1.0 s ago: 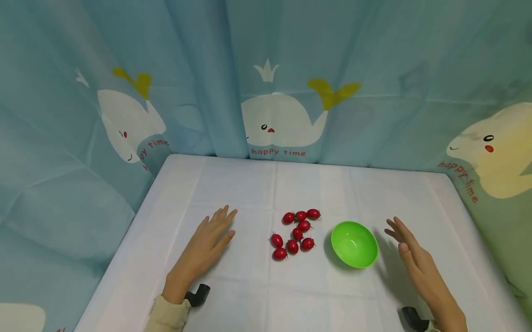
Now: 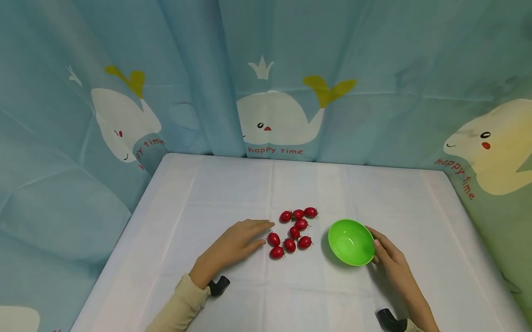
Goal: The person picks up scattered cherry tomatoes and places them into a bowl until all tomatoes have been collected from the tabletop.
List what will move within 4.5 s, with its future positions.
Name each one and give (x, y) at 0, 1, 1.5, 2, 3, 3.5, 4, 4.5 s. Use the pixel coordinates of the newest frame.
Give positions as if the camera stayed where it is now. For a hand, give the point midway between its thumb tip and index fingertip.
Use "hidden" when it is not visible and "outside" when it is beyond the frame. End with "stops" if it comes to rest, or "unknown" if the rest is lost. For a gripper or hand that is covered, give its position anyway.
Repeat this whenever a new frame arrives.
red cherry tomato: (274, 240) (274, 239) (281, 232) (299, 229) (340, 239) (350, 247) (353, 252) (353, 252)
left hand: (269, 235) (275, 241) (281, 235) (300, 232) (339, 242) (350, 252) (351, 255) (352, 256)

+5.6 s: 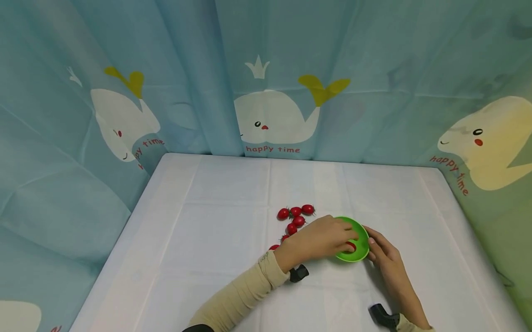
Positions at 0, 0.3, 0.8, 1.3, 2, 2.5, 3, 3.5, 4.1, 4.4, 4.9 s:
red cherry tomato: (283, 214) (283, 214) (283, 214) (283, 214) (283, 213) (284, 211) (295, 211) (314, 217) (339, 225) (339, 226) (340, 230)
left hand: (354, 248) (346, 237) (317, 218) (294, 213) (287, 215) (288, 212) (298, 210) (315, 219) (341, 228) stops
right hand: (366, 234) (365, 234) (366, 234) (366, 234) (365, 233) (361, 227) (355, 223) stops

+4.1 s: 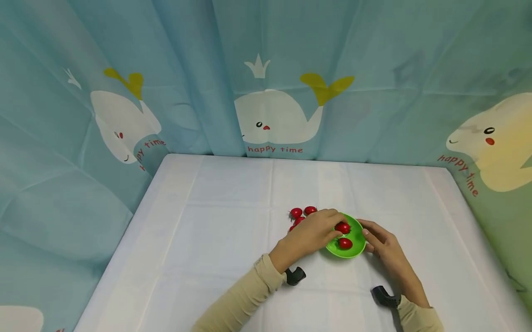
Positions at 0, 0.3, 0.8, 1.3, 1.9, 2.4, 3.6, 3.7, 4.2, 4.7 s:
left hand: (345, 231) (345, 230) (344, 233) (340, 238) (341, 238) (342, 231) (299, 210) stops

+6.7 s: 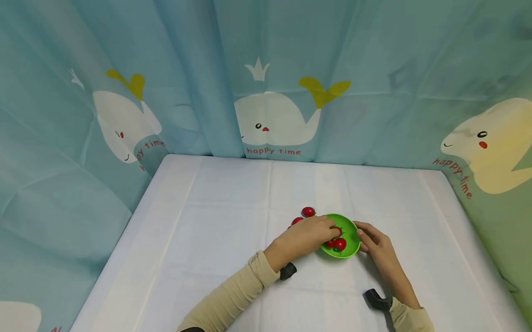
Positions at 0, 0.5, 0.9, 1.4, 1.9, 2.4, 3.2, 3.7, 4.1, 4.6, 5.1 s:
red cherry tomato: (276, 254) (276, 254) (276, 254) (276, 254) (276, 254) (276, 254) (277, 257) (278, 256) (280, 253) (286, 246) (294, 238)
left hand: (332, 239) (334, 241) (328, 239) (314, 238) (292, 244) (281, 248) (279, 259) (279, 259) (281, 257) (287, 251) (297, 241)

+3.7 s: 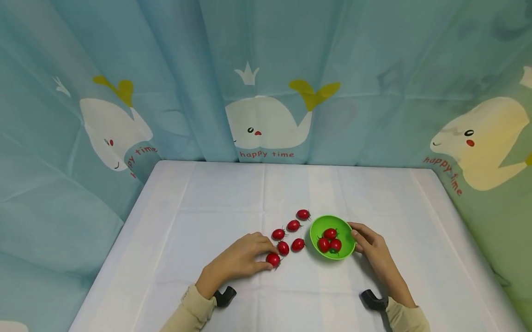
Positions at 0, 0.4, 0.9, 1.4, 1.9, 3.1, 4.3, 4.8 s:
red cherry tomato: (274, 260) (275, 257) (281, 250) (289, 241) (301, 234) (327, 232) (332, 237) (332, 236)
left hand: (275, 263) (276, 260) (283, 255) (292, 244) (304, 237) (329, 236) stops

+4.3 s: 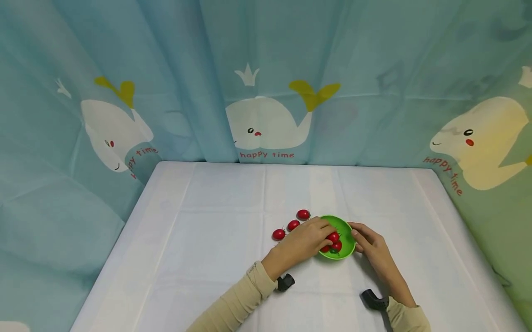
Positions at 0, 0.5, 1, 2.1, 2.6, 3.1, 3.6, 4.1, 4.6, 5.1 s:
red cherry tomato: (278, 234) (278, 234) (278, 234) (278, 234) (279, 234) (279, 234) (279, 231) (293, 228) (311, 228) (322, 229)
left hand: (335, 239) (332, 237) (315, 230) (282, 234) (282, 237) (282, 238) (282, 233) (297, 231) (314, 232) (326, 229)

